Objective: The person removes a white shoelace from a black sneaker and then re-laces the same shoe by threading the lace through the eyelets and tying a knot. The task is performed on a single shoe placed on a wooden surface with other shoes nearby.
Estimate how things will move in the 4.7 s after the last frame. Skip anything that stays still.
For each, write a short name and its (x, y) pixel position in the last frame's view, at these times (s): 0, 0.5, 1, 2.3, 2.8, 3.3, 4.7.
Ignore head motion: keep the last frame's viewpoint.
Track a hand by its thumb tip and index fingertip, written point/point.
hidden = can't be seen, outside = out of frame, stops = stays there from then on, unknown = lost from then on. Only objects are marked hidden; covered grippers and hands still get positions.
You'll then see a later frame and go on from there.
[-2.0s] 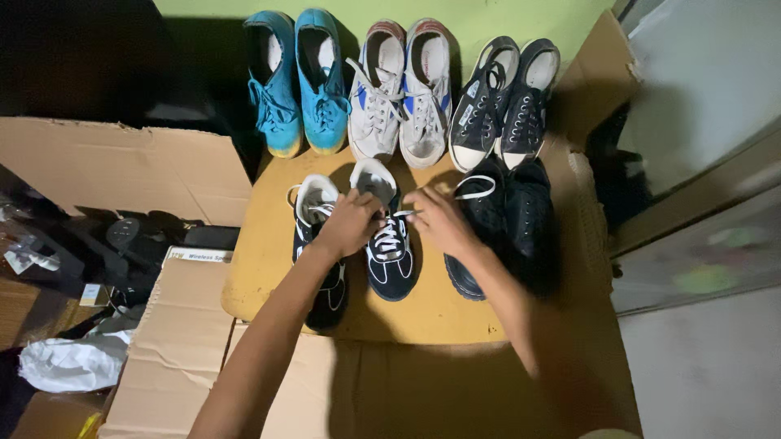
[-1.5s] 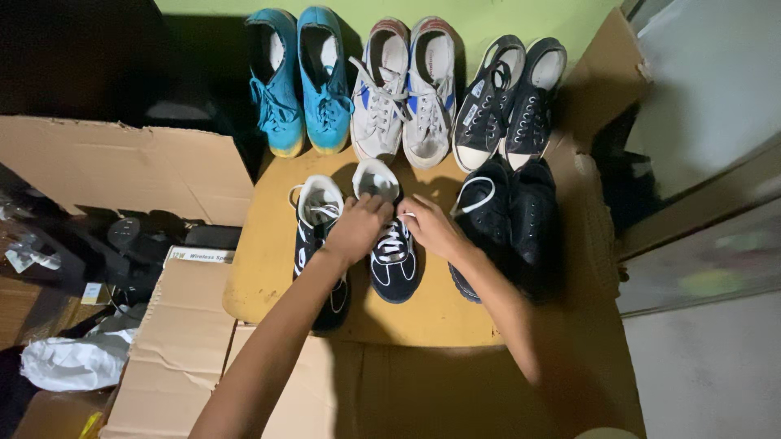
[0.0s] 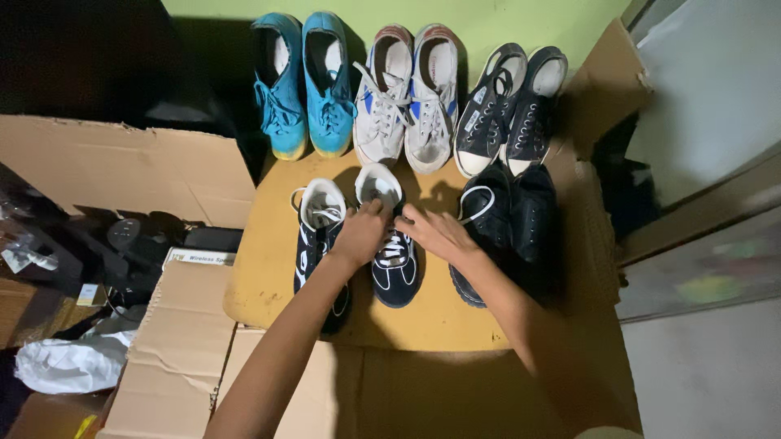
left hand: (386, 237)/(386, 212) (384, 235)/(386, 215) (382, 232)/(387, 216) (387, 236)/(387, 216) (387, 234)/(386, 218) (390, 231)/(386, 215) (359, 226)/(369, 215)
right hand: (414, 230)/(404, 224) (402, 221)/(404, 216) (407, 212)/(406, 215) (400, 217)/(406, 216) (399, 226)/(404, 219) (397, 226)/(404, 227) (472, 165)/(469, 163)

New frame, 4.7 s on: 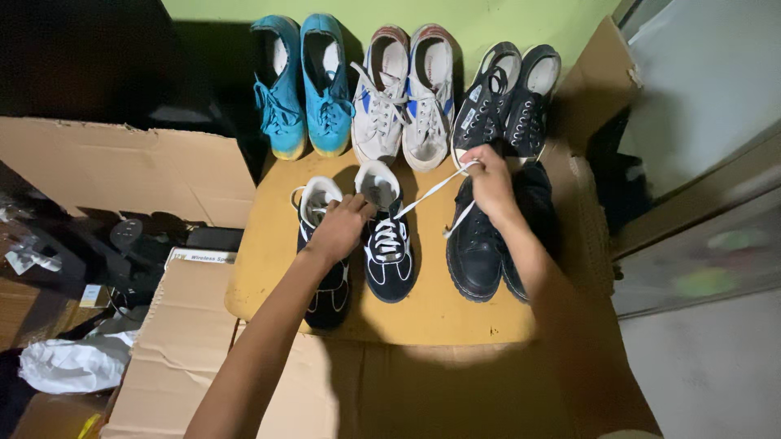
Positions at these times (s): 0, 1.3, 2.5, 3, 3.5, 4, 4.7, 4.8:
white shoelace: (395, 222) (423, 210) (388, 229) stops
left hand: (357, 224)/(367, 213) (414, 225)/(407, 224) (380, 205)/(375, 200) (379, 205)/(374, 198) (379, 208)/(377, 203) (366, 223)/(368, 202) (367, 221)/(361, 207) (367, 220)/(362, 206)
right hand: (468, 163)/(464, 160) (457, 134)/(458, 132) (399, 209)/(395, 212) (398, 212)/(390, 214) (387, 209)/(387, 209) (388, 212)/(390, 211) (380, 216)/(381, 209) (380, 216)/(381, 210)

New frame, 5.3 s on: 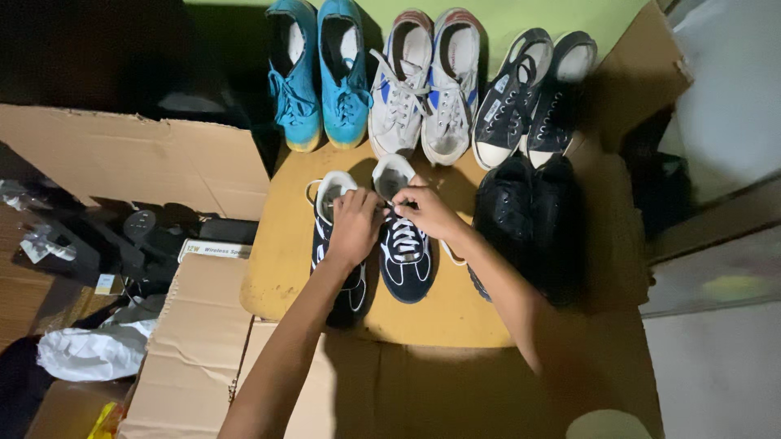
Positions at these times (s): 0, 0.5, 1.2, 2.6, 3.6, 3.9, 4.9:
left hand: (384, 214)/(379, 204) (378, 216)/(379, 205) (299, 189)/(293, 181) (300, 206)/(312, 185) (358, 209)/(363, 194) (346, 210)/(357, 193) (382, 213)/(375, 206)
right hand: (396, 212)/(397, 206) (404, 208)/(401, 203) (417, 204)/(411, 203) (423, 201)/(414, 201) (420, 205)/(414, 204) (418, 206)/(414, 206) (395, 215)/(394, 212)

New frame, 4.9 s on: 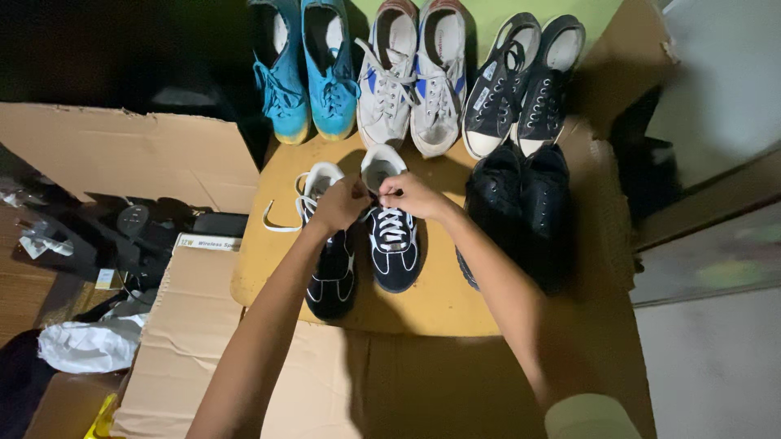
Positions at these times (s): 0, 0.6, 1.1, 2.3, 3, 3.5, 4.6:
left hand: (369, 200)/(362, 192) (364, 198)/(364, 195) (354, 204)/(357, 188) (365, 203)/(375, 182) (368, 190)/(362, 193) stops
right hand: (382, 202)/(382, 198) (383, 202)/(382, 196) (383, 202)/(379, 193) (382, 200)/(388, 194) (393, 190)/(389, 191) (382, 200)/(384, 199) (390, 189)/(384, 193)

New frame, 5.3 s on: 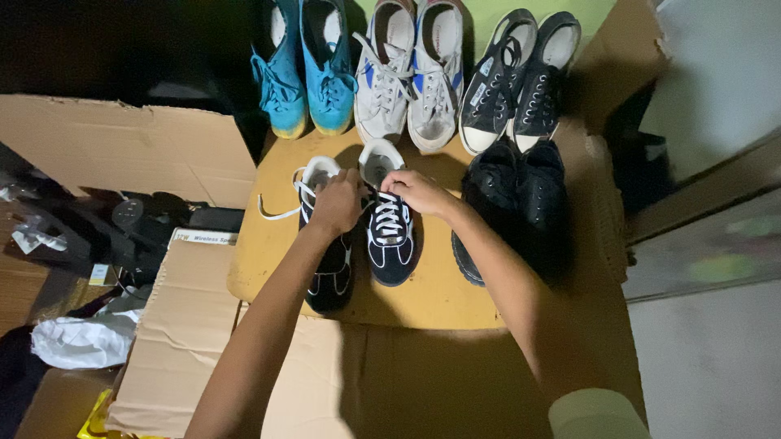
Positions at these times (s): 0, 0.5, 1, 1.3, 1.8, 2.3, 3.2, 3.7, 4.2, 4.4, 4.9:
white shoelace: (386, 211) (384, 211) (385, 210) (386, 211) (387, 201) (391, 184) (388, 195) (388, 199) (386, 215) stops
left hand: (361, 195)/(355, 182) (358, 194)/(353, 172) (357, 211)/(356, 192) (348, 198)/(353, 167) (384, 182)/(390, 165) (381, 192)/(376, 180) (381, 159)/(376, 156) (385, 175)/(386, 174) (384, 191)/(388, 182) (385, 194)/(390, 180) (391, 198)/(397, 181)
right hand: (391, 187)/(386, 192) (396, 188)/(391, 187) (400, 185)/(395, 183) (399, 184)/(394, 183) (402, 174)/(396, 166) (413, 118)/(407, 106) (384, 152)/(380, 143) (409, 148)/(401, 140) (406, 197)/(401, 183) (406, 199)/(404, 186) (409, 199)/(407, 185)

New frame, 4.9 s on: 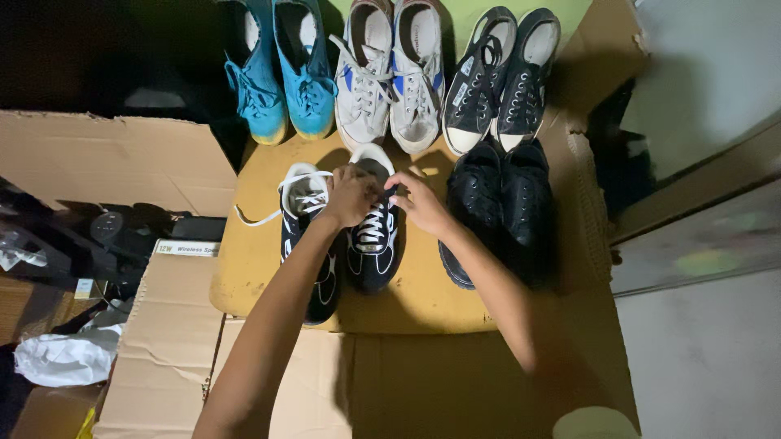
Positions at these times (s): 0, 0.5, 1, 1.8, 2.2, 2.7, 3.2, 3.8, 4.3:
white shoelace: (371, 222) (371, 223) (374, 224) (374, 222) (373, 220) (376, 214) (391, 196) (378, 213) (380, 209)
left hand: (375, 201)/(380, 184) (374, 204)/(376, 187) (374, 205)/(373, 187) (380, 201)/(380, 196) (378, 200)/(378, 194) (354, 196)/(365, 179) (345, 186)/(345, 171) (350, 194)/(350, 189) (353, 201)/(357, 186)
right hand: (392, 202)/(390, 188) (392, 203)/(392, 190) (393, 204)/(392, 191) (391, 202)/(392, 189) (392, 207)/(399, 200) (404, 193)/(410, 189) (532, 114)/(541, 116) (395, 198)/(399, 192) (425, 181)/(427, 179)

